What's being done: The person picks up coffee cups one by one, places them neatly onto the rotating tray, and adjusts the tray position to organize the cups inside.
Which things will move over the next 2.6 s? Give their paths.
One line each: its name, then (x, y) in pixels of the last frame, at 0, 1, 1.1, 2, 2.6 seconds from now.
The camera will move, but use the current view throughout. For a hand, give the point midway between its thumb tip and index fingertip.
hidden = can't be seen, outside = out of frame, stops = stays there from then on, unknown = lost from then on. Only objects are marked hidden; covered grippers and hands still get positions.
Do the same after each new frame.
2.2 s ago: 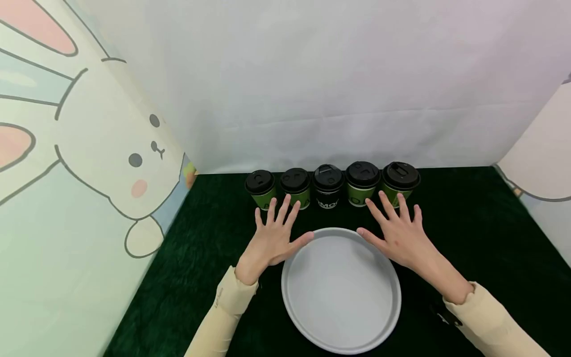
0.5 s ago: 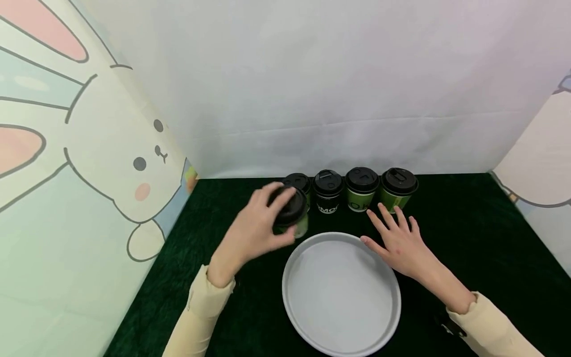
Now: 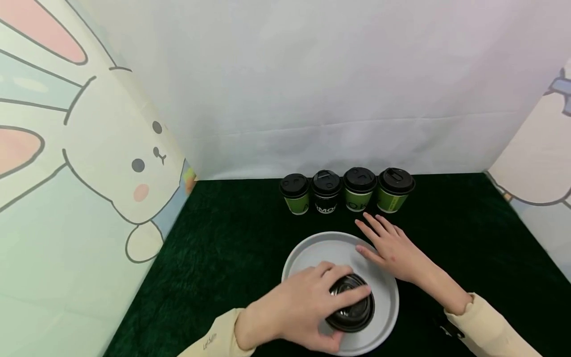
small green coffee cup with black lid: (349, 301) (352, 324) (351, 323) (331, 320) (304, 302)
left hand: (362, 316) (366, 347) (366, 345) (316, 209) (306, 186)

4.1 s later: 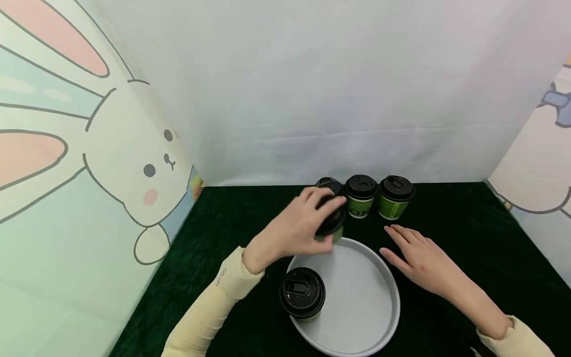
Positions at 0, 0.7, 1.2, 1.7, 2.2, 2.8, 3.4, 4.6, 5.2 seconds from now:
small green coffee cup with black lid: (303, 295) (303, 295) (303, 295) (303, 295) (303, 295) (303, 295) (303, 295) (300, 281) (302, 258)
small green coffee cup with black lid: (331, 218) (360, 302) (358, 327) (354, 329) (353, 327) (355, 327) (354, 327) (334, 318) (311, 301)
left hand: (339, 217) (374, 319) (372, 348) (367, 352) (365, 348) (368, 346) (373, 336) (329, 189) (336, 191)

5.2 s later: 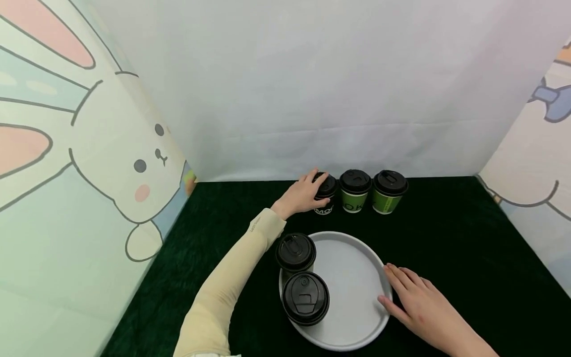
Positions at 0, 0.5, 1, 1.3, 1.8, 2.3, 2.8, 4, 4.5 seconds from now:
black coffee cup with white lettering: (325, 193) (319, 189) (335, 202) (354, 253) (360, 305) (356, 317) (355, 317) (353, 314) (349, 315)
left hand: (330, 187) (323, 182) (341, 199) (362, 257) (370, 319) (365, 334) (365, 333) (332, 207) (329, 201)
right hand: (383, 287) (384, 292) (384, 291) (391, 277) (388, 263) (386, 264) (383, 263) (361, 256) (364, 259)

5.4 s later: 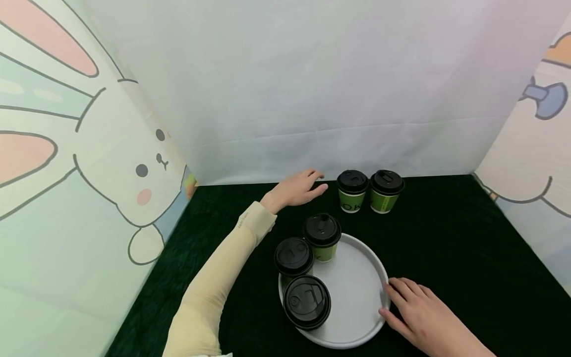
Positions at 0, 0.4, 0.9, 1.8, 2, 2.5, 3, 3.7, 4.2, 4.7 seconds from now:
green coffee cup with dark lettering: (352, 191) (352, 191) (352, 191) (353, 192) (352, 187) (355, 200) (368, 268) (363, 302) (361, 309) (360, 308)
left hand: (327, 183) (344, 177) (356, 182) (355, 183) (355, 180) (357, 200) (372, 275) (368, 313) (367, 318) (370, 318)
right hand: (384, 308) (385, 315) (384, 312) (382, 288) (383, 288) (383, 284) (389, 275) (384, 266) (379, 266) (369, 259)

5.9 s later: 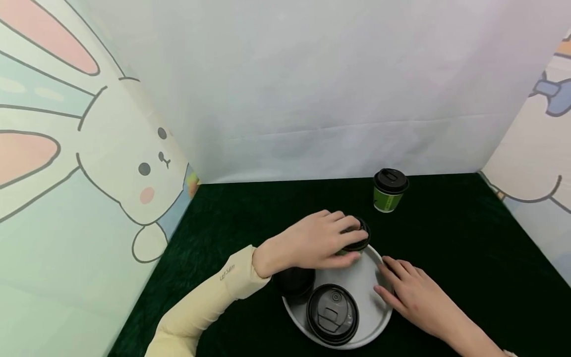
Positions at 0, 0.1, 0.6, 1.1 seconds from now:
small green coffee cup with black lid: (357, 238) (358, 244) (367, 251) (369, 254)
small green coffee cup with black lid: (319, 261) (320, 261) (328, 240) (332, 239)
black coffee cup with white lettering: (295, 283) (295, 275) (297, 257) (301, 257)
green coffee cup with dark lettering: (333, 313) (325, 312) (312, 303) (310, 301)
left hand: (366, 248) (367, 240) (374, 191) (395, 161)
right hand: (379, 282) (381, 291) (383, 319) (385, 316)

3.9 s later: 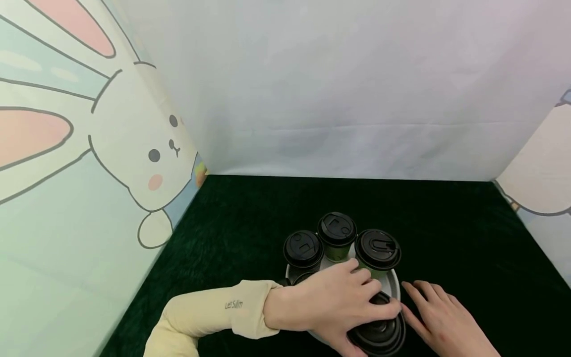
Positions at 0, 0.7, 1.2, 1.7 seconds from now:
wide green coffee cup with black lid: (376, 323) (369, 308) (371, 306) (374, 310)
left hand: (387, 338) (377, 320) (379, 317) (382, 319)

